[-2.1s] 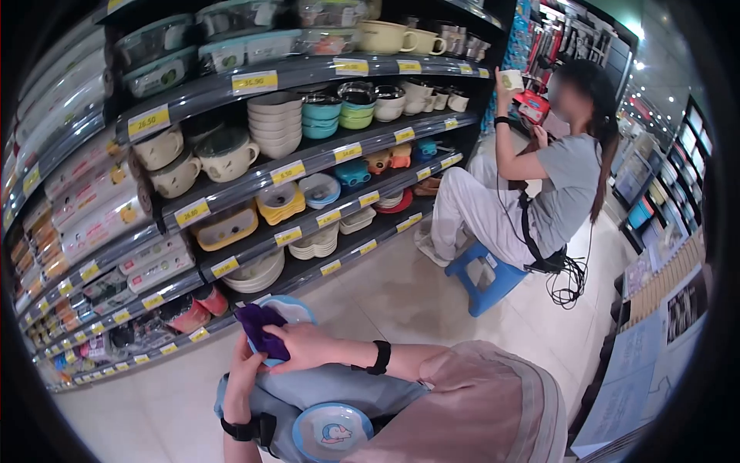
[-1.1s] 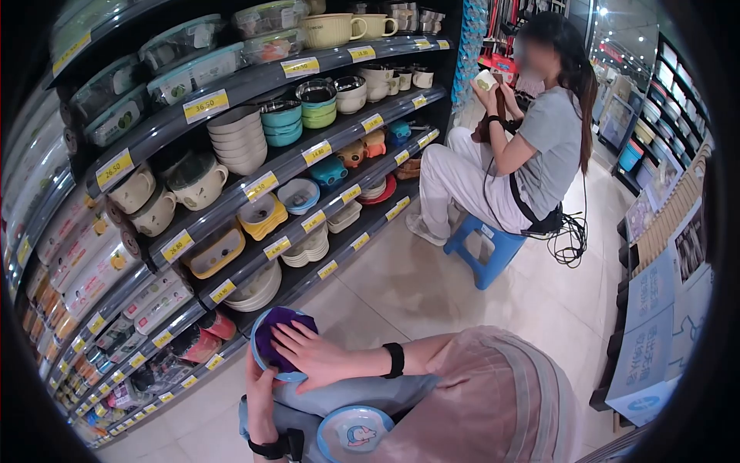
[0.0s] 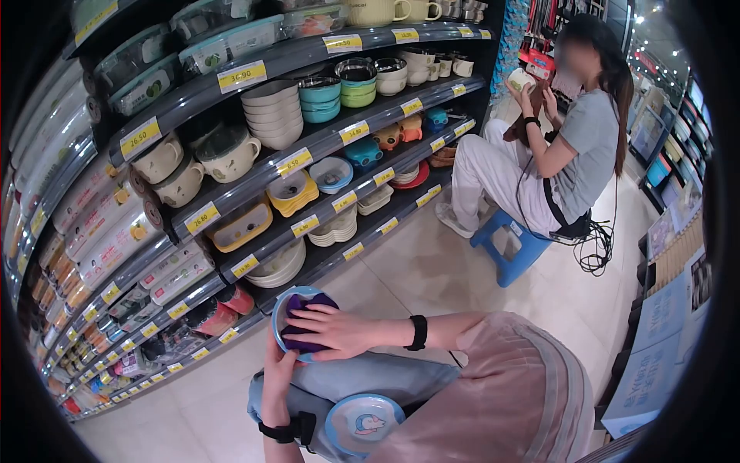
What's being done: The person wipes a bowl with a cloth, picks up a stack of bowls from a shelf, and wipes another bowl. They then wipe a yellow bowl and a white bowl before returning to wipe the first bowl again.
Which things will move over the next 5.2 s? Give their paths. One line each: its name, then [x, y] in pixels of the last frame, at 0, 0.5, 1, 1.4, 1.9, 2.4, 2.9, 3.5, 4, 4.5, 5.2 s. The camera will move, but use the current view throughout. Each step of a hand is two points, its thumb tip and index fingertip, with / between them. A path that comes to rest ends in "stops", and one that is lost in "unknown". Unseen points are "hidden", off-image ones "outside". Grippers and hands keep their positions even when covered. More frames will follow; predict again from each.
purple cloth: [308, 322] [291, 321] [303, 343] [315, 349] [316, 319] [286, 314] [302, 315] [308, 353] [274, 313] [289, 354] [281, 317]
left hand: [295, 350]/[279, 317] [295, 346]/[280, 317] [282, 338]/[272, 316] [289, 342]/[274, 318] [293, 352]/[270, 315] [293, 354]/[275, 322] [290, 352]/[263, 318] [280, 340]/[262, 320] [269, 338]/[265, 320] [262, 344]/[272, 324] [280, 338]/[277, 321]
right hand: [321, 363]/[295, 336] [291, 330]/[292, 306] [304, 357]/[293, 338] [322, 373]/[304, 363] [343, 347]/[337, 347] [309, 343]/[307, 343] [314, 337]/[293, 320] [325, 363]/[307, 352] [295, 339]/[270, 313] [299, 358]/[280, 348] [296, 345]/[279, 321]

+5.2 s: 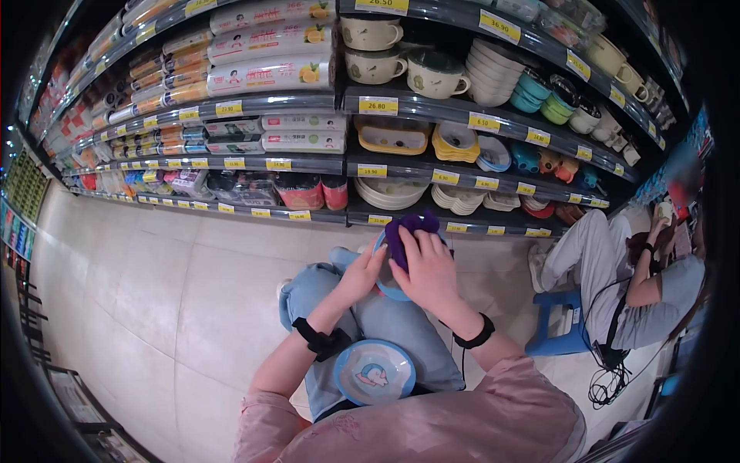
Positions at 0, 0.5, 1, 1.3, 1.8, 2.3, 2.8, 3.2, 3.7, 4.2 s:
purple cloth: [408, 235] [403, 273] [423, 253] [402, 273] [443, 251] [471, 207] [416, 173] [378, 173] [363, 172] [371, 163]
blue-rimmed cartoon bowl: [407, 260] [414, 259] [412, 256] [412, 254] [415, 238] [426, 198] [390, 172] [387, 194] [372, 194] [388, 202]
left hand: [382, 251]/[386, 236] [384, 248]/[389, 234] [389, 248]/[389, 229] [386, 246]/[387, 229] [377, 213]/[389, 213] [385, 165]/[410, 170] [347, 164]/[367, 160] [368, 174]/[379, 167] [343, 167]/[371, 180] [373, 176]/[383, 180]
right hand: [399, 267]/[405, 236] [405, 283]/[399, 270] [412, 267]/[410, 241] [395, 291]/[413, 273] [427, 261]/[431, 244] [469, 188]/[468, 183] [391, 217]/[397, 181] [377, 204]/[372, 181] [362, 204]/[366, 187] [377, 194]/[391, 133]

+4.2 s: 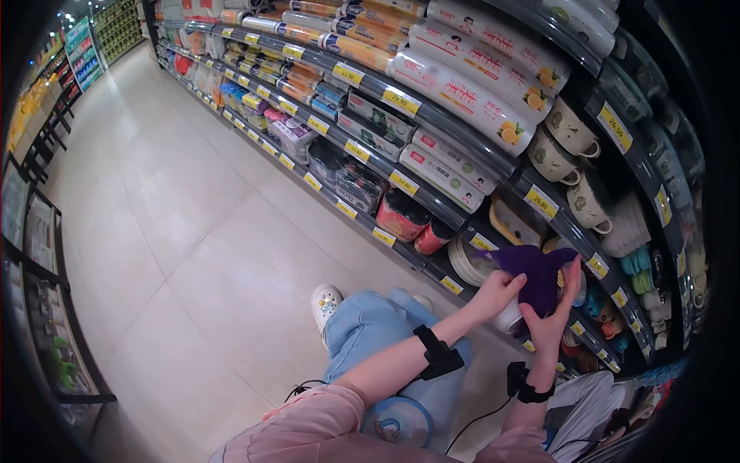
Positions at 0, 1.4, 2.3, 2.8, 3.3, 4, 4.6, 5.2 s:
purple cloth: [536, 273] [543, 299] [510, 282] [570, 323] [510, 353] [540, 298] [491, 285] [498, 298]
blue-rimmed cartoon bowl: [517, 308] [535, 266] [499, 276] [527, 292] [547, 308] [530, 323] [552, 312] [595, 301]
left hand: [523, 279]/[521, 283] [516, 259]/[522, 264] [483, 244]/[505, 251] [509, 257]/[525, 271] [517, 272]/[525, 285] [522, 283]/[523, 300] [492, 245]/[496, 261] [501, 252]/[503, 270]
right hand: [523, 302]/[570, 260] [540, 297]/[540, 287] [493, 314]/[512, 286] [560, 316]/[548, 300] [561, 326]/[551, 305] [556, 302]/[534, 298] [535, 342]/[538, 334] [579, 318]/[582, 314]

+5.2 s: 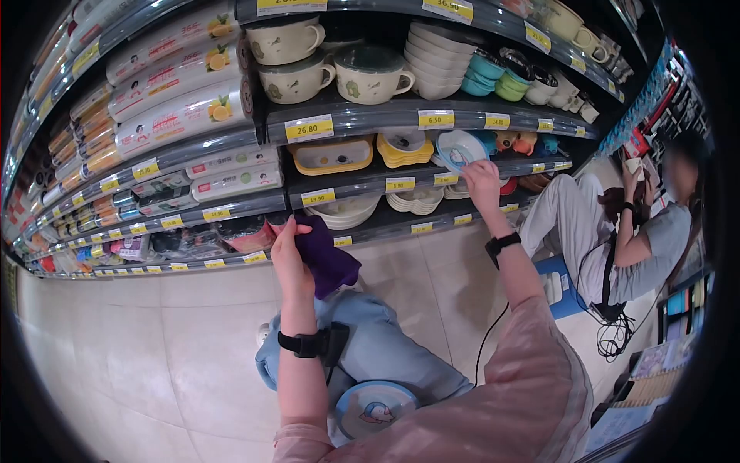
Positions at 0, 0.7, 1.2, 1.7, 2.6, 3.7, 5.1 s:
purple cloth: [325, 257] [325, 252] [319, 262] [320, 267] [335, 304] [406, 253] [344, 233]
blue-rimmed cartoon bowl: [461, 153] [446, 145] stops
blue-rimmed cartoon bowl: [376, 411] [376, 411] [373, 413] [381, 414] [396, 282] [346, 225] [350, 225]
left hand: [289, 218]/[305, 230] [293, 219]/[309, 228] [291, 223]/[308, 227] [290, 226]/[307, 232] [357, 278]/[377, 262] [311, 224]/[326, 215] [312, 230]/[329, 217]
right hand: [465, 177]/[465, 171] [445, 172]/[443, 159] [388, 416]/[374, 402] [377, 394]/[377, 387] [426, 282]/[426, 265] [430, 221]/[412, 215] [333, 292]/[326, 258]

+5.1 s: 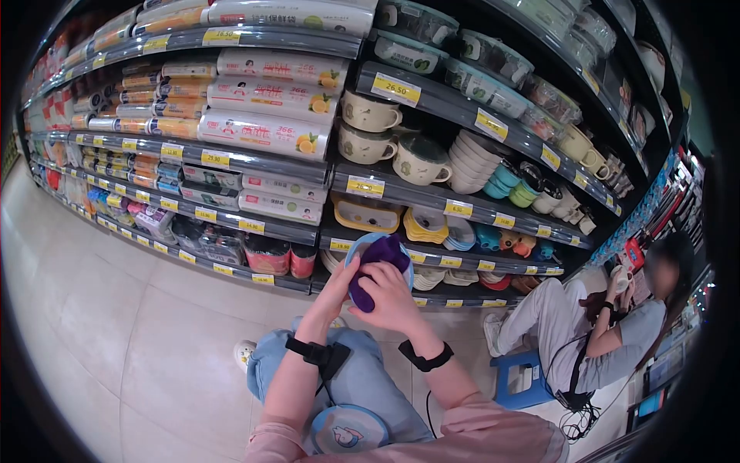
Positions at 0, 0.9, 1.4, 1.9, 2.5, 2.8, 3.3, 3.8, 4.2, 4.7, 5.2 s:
purple cloth: [379, 266] [372, 279] [373, 294] [369, 272] [342, 273] [360, 250] [351, 256] [355, 271] [364, 278] [361, 261] [359, 249]
blue-rimmed cartoon bowl: [379, 266] [366, 267] [364, 307] [360, 278] [333, 249] [344, 243] [356, 254] [362, 270] [368, 287] [363, 271] [355, 246]
left hand: [356, 258]/[366, 255] [356, 259]/[352, 238] [367, 281]/[369, 265] [347, 261]/[339, 244] [319, 258]/[304, 231] [330, 261]/[318, 229] [325, 260]/[328, 234] [337, 255]/[342, 236] [352, 260]/[362, 251] [351, 259]/[353, 240] [335, 256]/[328, 225]
right hand: [355, 309]/[360, 281] [384, 312]/[370, 298] [395, 312]/[369, 307] [365, 310]/[367, 285] [339, 293]/[343, 273] [387, 248]/[369, 243] [335, 282]/[345, 260] [376, 300]/[369, 294] [390, 294]/[382, 292] [373, 291]/[371, 273] [358, 249]/[375, 228]

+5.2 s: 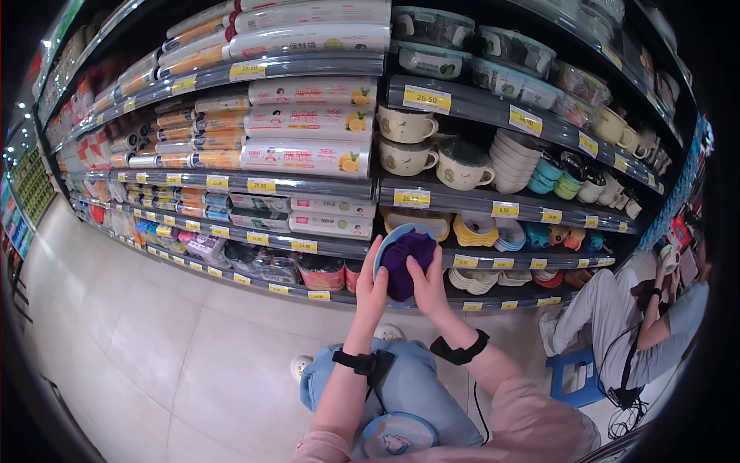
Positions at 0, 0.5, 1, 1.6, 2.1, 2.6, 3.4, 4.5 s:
purple cloth: [408, 262] [398, 285] [428, 294] [424, 265] [410, 277] [390, 281] [405, 273] [426, 282]
blue-rimmed cartoon bowl: [405, 259] [416, 276] [420, 286] [416, 291] [400, 274] [381, 266] [410, 266] [399, 291]
left hand: [386, 270]/[377, 241] [389, 273]/[392, 249] [405, 271]/[407, 256] [408, 273]/[406, 258] [388, 266]/[380, 248] [371, 266]/[354, 249] [380, 262]/[390, 245] [430, 293]/[429, 272]
right hand: [407, 262]/[422, 240] [403, 307]/[399, 280] [437, 309]/[434, 306] [424, 290]/[421, 277] [408, 299]/[421, 271] [392, 282]/[388, 281] [393, 294]/[401, 270] [415, 335]/[427, 290]

